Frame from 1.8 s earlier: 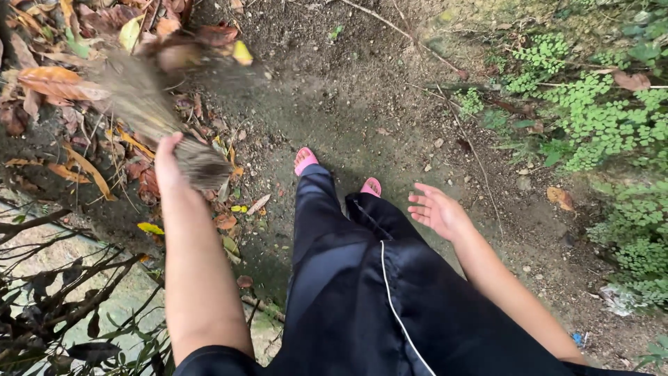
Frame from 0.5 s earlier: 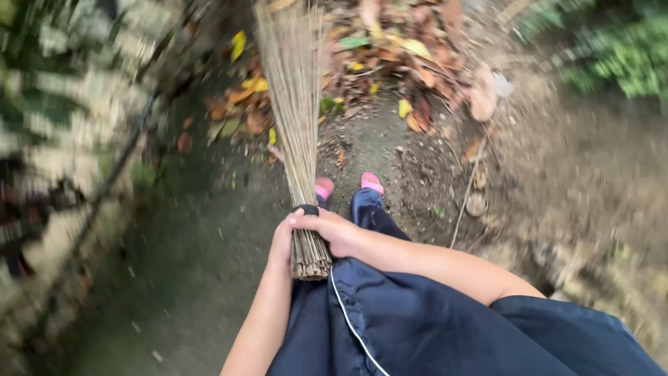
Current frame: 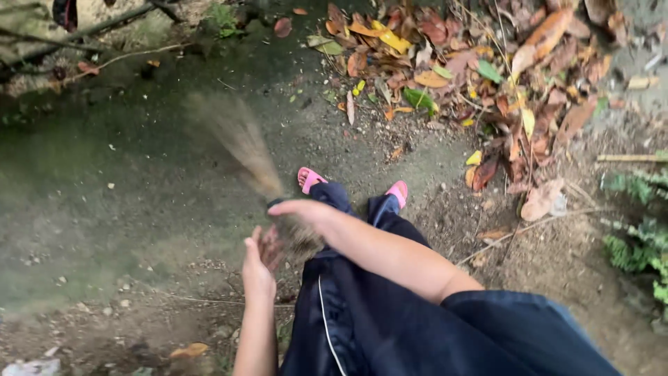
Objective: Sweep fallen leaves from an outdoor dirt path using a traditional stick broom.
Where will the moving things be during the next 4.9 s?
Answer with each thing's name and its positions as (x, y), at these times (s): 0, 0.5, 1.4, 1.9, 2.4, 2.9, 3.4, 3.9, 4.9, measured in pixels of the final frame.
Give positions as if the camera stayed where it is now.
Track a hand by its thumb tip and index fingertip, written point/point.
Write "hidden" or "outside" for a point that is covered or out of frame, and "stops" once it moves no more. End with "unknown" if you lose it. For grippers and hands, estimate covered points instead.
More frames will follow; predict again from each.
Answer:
stick broom with black band: (261, 178) (478, 85) (466, 145) (545, 137) (450, 207) (637, 137) (365, 47) outside outside
pile of fallen leaves: (480, 84) (519, 69) (577, 90) (581, 89) (537, 90) stops
left hand: (247, 238)/(262, 225) (291, 237)/(292, 233) (318, 229)/(309, 222) (323, 225)/(313, 216) (339, 220)/(327, 211) (327, 207)/(317, 197) (321, 158)/(313, 151) (290, 99)/(282, 97) (345, 90)/(332, 88)
right hand: (278, 207)/(275, 216) (443, 133)/(440, 138) (456, 195)/(447, 202) (548, 171)/(537, 173) (493, 226)/(472, 232) (582, 161)/(579, 165) (379, 81)/(366, 105) outside/(453, 10) outside/(525, 2)

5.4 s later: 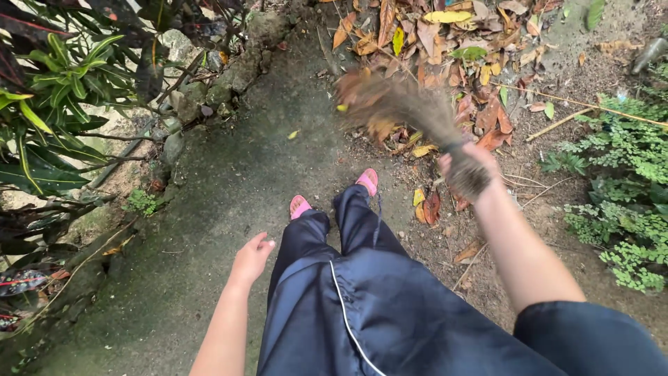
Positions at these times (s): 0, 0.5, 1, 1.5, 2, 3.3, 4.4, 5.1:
stick broom with black band: (433, 125) (415, 145) (501, 126) (468, 110) (465, 84) outside outside outside
pile of fallen leaves: (449, 78) (485, 86) (482, 81) (536, 85) (509, 42) outside outside outside
left hand: (272, 243)/(264, 233) (282, 249)/(272, 240) (285, 241)/(275, 232) (293, 235)/(282, 226) (279, 198)/(269, 190) (299, 106)/(287, 104) (353, 52)/(339, 50) (351, 66)/(337, 65)
right hand: (457, 146)/(447, 149) (423, 185)/(408, 199) (523, 150)/(509, 154) (457, 157)/(443, 162) (479, 102)/(465, 106) (514, 10)/(490, 25) outside outside

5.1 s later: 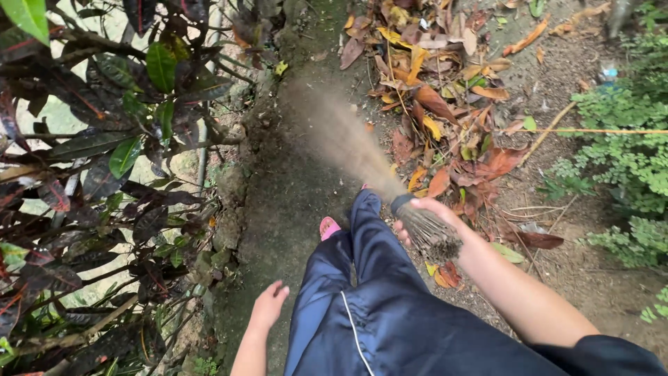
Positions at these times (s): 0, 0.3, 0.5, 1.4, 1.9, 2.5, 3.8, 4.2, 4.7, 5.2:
stick broom with black band: (376, 172) (429, 133) (464, 82) (398, 33) (460, 217) (422, 285) (423, 195) (392, 175) (403, 198) (449, 16)
pile of fallen leaves: (438, 104) (438, 104) (467, 110) (463, 107) (463, 107) (463, 107) (463, 107) (463, 107) (463, 107) outside
left hand: (288, 289)/(279, 281) (292, 265)/(284, 255) (284, 274)/(275, 265) (333, 129)/(335, 131) (409, 252)/(404, 242) (379, 305)/(373, 295) (375, 210)/(379, 203) (366, 175)/(360, 179) (371, 176)/(366, 178) (391, 89)/(389, 82)
right hand: (415, 196)/(397, 205) (454, 134)/(441, 145) (456, 114)/(445, 120) (394, 119)/(395, 112) (387, 248)/(407, 241) (370, 308)/(367, 292) (362, 202)/(380, 204) (365, 169)/(367, 170) (374, 171)/(377, 183) (388, 93)/(395, 82)

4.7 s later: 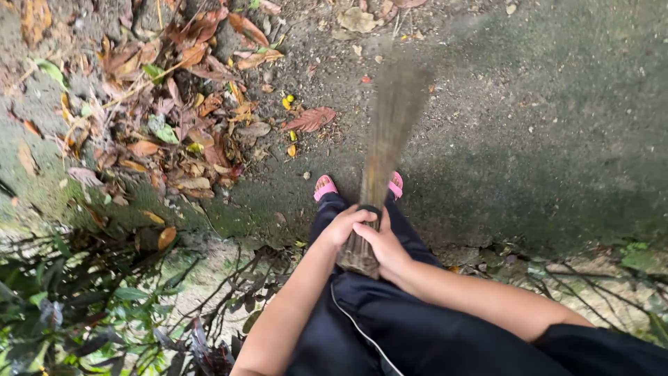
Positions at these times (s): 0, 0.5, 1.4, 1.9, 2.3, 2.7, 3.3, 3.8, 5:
stick broom with black band: (378, 172) (215, 195) (182, 177) (316, 207) (184, 237) (253, 131) outside (476, 3) outside
pile of fallen leaves: (167, 110) (149, 110) (138, 121) (151, 114) stops
left hand: (364, 213)/(368, 211) (285, 218)/(280, 214) (197, 194)/(203, 189) (309, 245)/(329, 248) (194, 256)/(203, 252) (297, 198)/(273, 172) (332, 113)/(325, 85) (303, 120)/(298, 105) (280, 80)/(275, 63)
right hand: (358, 224)/(370, 203) (288, 227)/(278, 211) (415, 216)/(408, 204) (377, 204)/(370, 194) (378, 208)/(372, 198) (340, 188)/(328, 187) outside (494, 70)/(489, 60) (452, 21)/(465, 10)

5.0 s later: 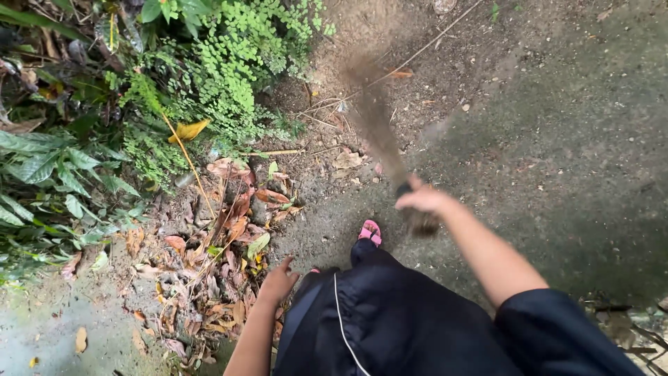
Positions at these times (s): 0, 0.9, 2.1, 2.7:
stick broom with black band: (388, 151) (372, 219) (365, 159) (274, 288)
left hand: (298, 273)/(291, 257) (284, 301)/(277, 286) (261, 349)/(256, 337) (292, 314)/(304, 314)
right hand: (400, 206)/(411, 179) (406, 254)/(404, 228) (363, 202)/(382, 178) (308, 320)/(311, 294)

